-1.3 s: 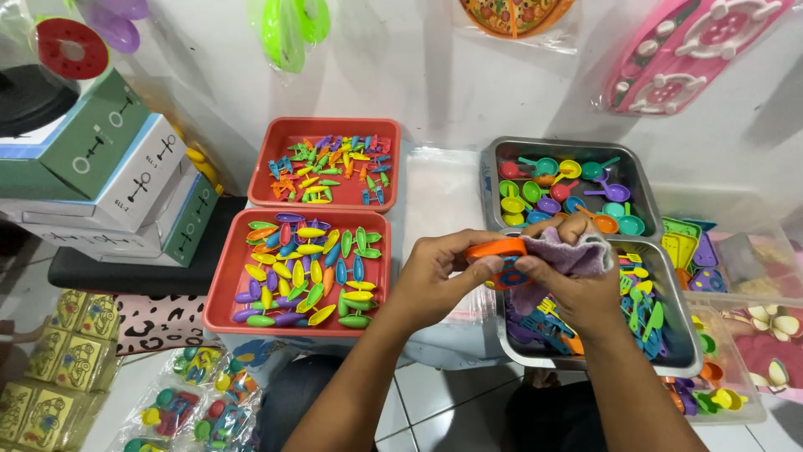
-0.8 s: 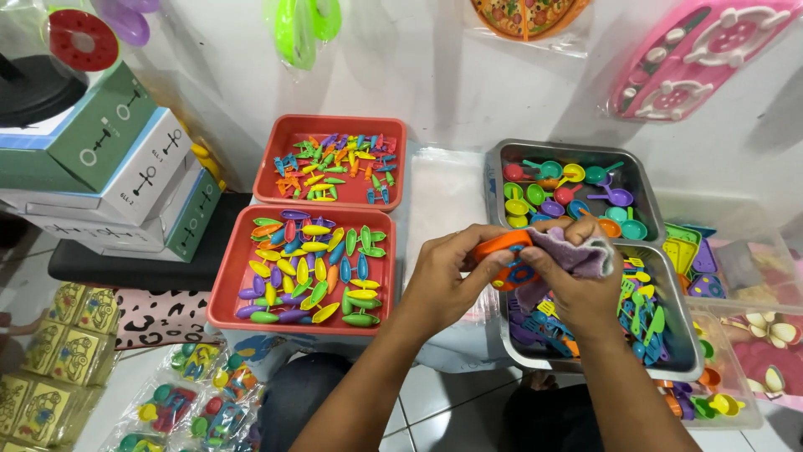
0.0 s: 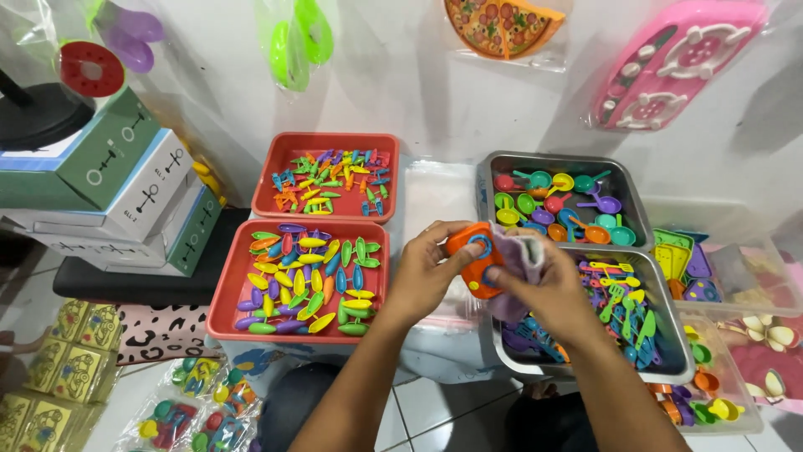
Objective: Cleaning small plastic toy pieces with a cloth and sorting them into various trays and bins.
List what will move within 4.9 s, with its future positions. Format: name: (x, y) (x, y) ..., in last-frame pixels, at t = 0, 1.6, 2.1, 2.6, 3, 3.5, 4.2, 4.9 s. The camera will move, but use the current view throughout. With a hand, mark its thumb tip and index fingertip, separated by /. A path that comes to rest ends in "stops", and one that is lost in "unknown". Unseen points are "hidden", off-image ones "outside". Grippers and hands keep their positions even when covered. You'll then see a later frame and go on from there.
purple and grey cloth: (517, 266) (479, 230) (464, 222) (438, 237) (426, 220) (442, 236) (500, 249) (454, 244)
orange toy stove: (476, 257) hidden (436, 248) stops
small blue toy pot: hidden hidden hidden hidden hidden (466, 234) (524, 236) (496, 232)
left hand: (478, 249)/(475, 227) (460, 226)/(467, 214) (438, 218)/(445, 222) (432, 222)/(430, 212) (409, 218)/(414, 212) (445, 243)/(455, 259) (514, 261)/(513, 239) (443, 227)/(441, 267)

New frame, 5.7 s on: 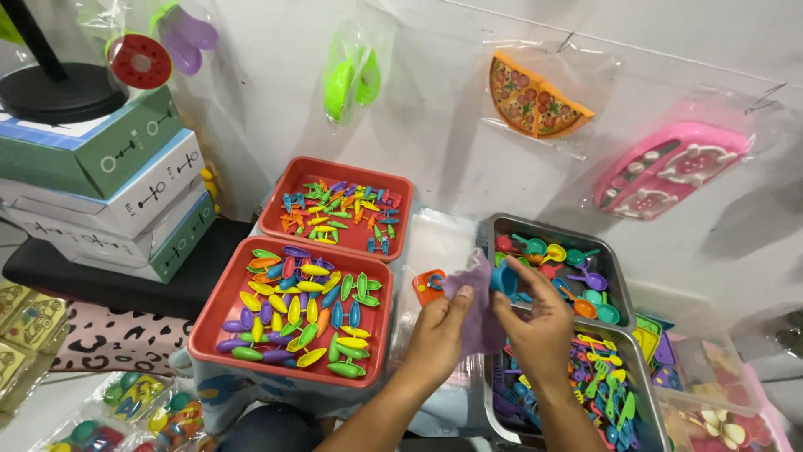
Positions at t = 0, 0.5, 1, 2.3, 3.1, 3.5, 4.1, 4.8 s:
purple and grey cloth: (474, 305) (466, 281) (499, 290) (484, 311) (470, 310) (440, 275) (430, 263) (472, 313)
small blue toy pot: (504, 279) (476, 299) hidden hidden (491, 310) (513, 291) (473, 273) (437, 258)
left hand: (465, 295)/(469, 324) (460, 290)/(464, 322) (455, 291)/(487, 273) (464, 325)/(468, 288) (456, 277)/(469, 302) (425, 256)/(433, 272) (420, 275)/(429, 267) (464, 310)/(465, 298)
right hand: (495, 301)/(505, 259) (474, 322)/(482, 284) (511, 316)/(509, 269) (495, 340)/(502, 305) (485, 324)/(495, 294) (503, 305)/(508, 276) (473, 251)/(460, 239) (508, 310)/(499, 301)

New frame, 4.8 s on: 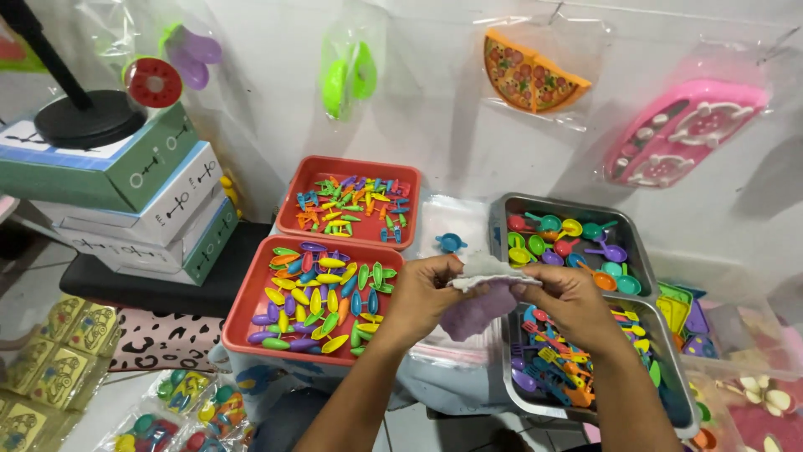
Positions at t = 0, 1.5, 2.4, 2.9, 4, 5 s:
purple and grey cloth: (481, 295) (459, 251) (434, 235) (459, 236) (502, 269) (504, 322)
green toy frying pan: hidden (599, 249) (564, 239) (548, 234) (516, 252) hidden
left hand: (472, 293)/(472, 281) (449, 237)/(448, 236) (440, 240)/(432, 232) (458, 256)/(466, 263) (481, 284)/(494, 304) (494, 315)/(496, 308)
right hand: (517, 290)/(508, 282) (677, 266)/(658, 230) (556, 254)/(544, 236) (555, 236)/(554, 218) (526, 273)/(521, 264) (527, 322)/(530, 329)

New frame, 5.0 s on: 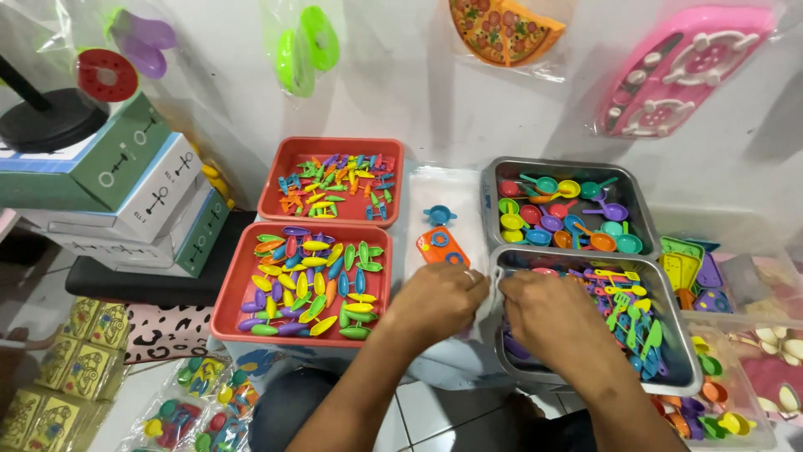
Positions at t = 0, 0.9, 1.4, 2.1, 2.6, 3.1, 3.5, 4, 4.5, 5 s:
purple and grey cloth: (488, 299) (453, 251) (448, 248) (457, 250) (479, 258) (443, 238) (394, 230) (411, 242) (412, 238) (423, 234)
green toy frying pan: hidden (461, 234) (459, 230) hidden hidden (535, 233) (459, 252) hidden hidden hidden
left hand: (476, 293)/(478, 286) (459, 247)/(471, 243) (452, 247)/(453, 228) (459, 245)/(461, 254) (481, 268)/(479, 274) (431, 236)/(445, 242) (350, 209)/(379, 196) (358, 207)/(405, 203) (398, 220)/(406, 227) (403, 214)/(417, 218)
right hand: (512, 298)/(516, 304) (474, 269)/(463, 269) (473, 272)/(465, 280) (483, 266)/(478, 238) (500, 249)/(497, 231) (541, 226)/(540, 208) (462, 248)/(466, 239) (430, 244)/(434, 216) (531, 270)/(530, 251) (548, 314)/(552, 276)

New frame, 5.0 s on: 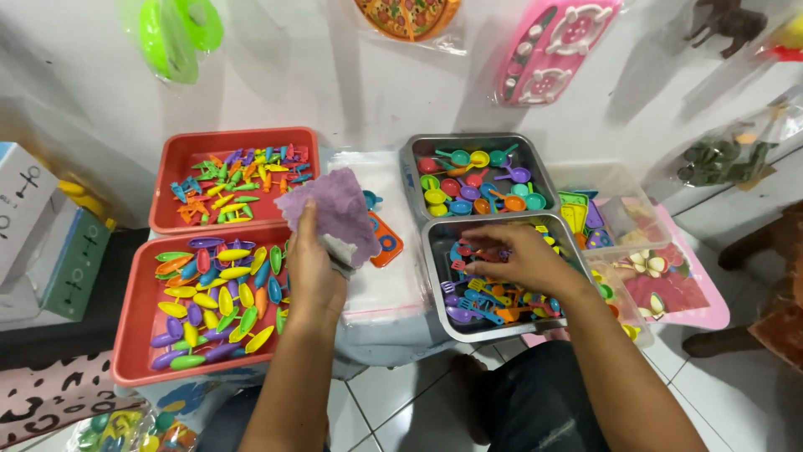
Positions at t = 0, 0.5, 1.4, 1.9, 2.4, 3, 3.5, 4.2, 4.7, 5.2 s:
purple and grey cloth: (334, 216) (332, 213) (334, 214) (380, 227) (366, 227) (412, 220) (412, 238) (405, 229) (425, 240) (407, 256)
blue toy utensil set: hidden hidden (505, 255) (461, 216) (403, 211) (445, 206) (426, 205) (434, 199) (422, 197) (432, 221)
left hand: (308, 199)/(324, 201) (308, 199)/(317, 197) (314, 197)/(321, 201) (373, 210)/(381, 206) (392, 217)/(372, 213) (397, 254)/(403, 224) (395, 244)/(393, 226) (383, 229)/(381, 220) (409, 245)/(404, 220) (393, 255)/(397, 245)
right hand: (464, 272)/(462, 237) (478, 257)/(475, 228) (516, 254)/(508, 257) (470, 205)/(469, 210) (408, 238)/(414, 217) (439, 221)/(447, 208) (430, 247)/(426, 195) (428, 244)/(446, 199) (425, 249)/(439, 195) (438, 245)/(429, 226)

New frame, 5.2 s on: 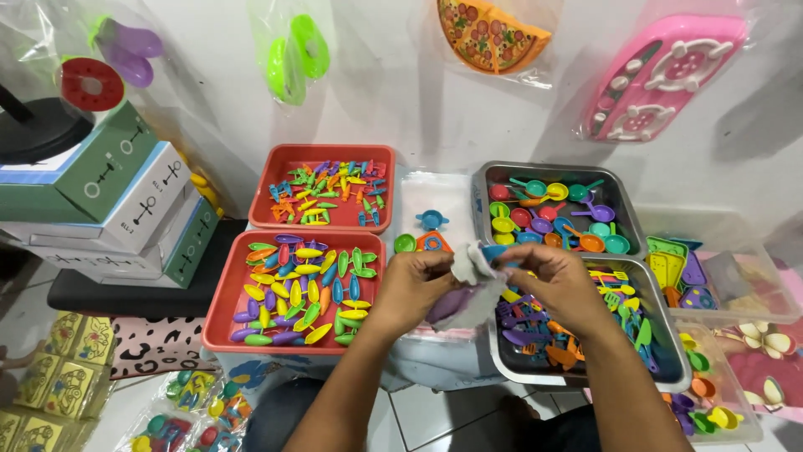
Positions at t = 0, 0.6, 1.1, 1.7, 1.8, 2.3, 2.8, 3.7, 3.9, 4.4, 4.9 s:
purple and grey cloth: (467, 286) (483, 278) (484, 284) (476, 287) (475, 285) (477, 274) (470, 277) (468, 289) (475, 287) (474, 291) (465, 283)
blue toy utensil set: (498, 255) (503, 238) (490, 262) (485, 263) (483, 262) (492, 249) (486, 261) (491, 293) (501, 291) (492, 300) (502, 294)
left hand: (454, 283)/(459, 274) (475, 273)/(471, 259) (472, 278)/(483, 273) (471, 281)/(476, 270) (468, 284)/(474, 274) (471, 265)/(467, 261) (473, 275)/(470, 265) (476, 285)/(471, 282) (489, 280)/(484, 283) (474, 260)/(475, 267) (448, 258)/(459, 255)
right hand: (502, 280)/(495, 259) (501, 266)/(505, 248) (507, 265)/(505, 247) (496, 271)/(495, 255) (492, 272)/(492, 256) (510, 257)/(509, 244) (494, 269)/(502, 257) (498, 282)/(499, 259) (511, 267)/(513, 256) (486, 278)/(485, 264) (500, 266)/(495, 252)

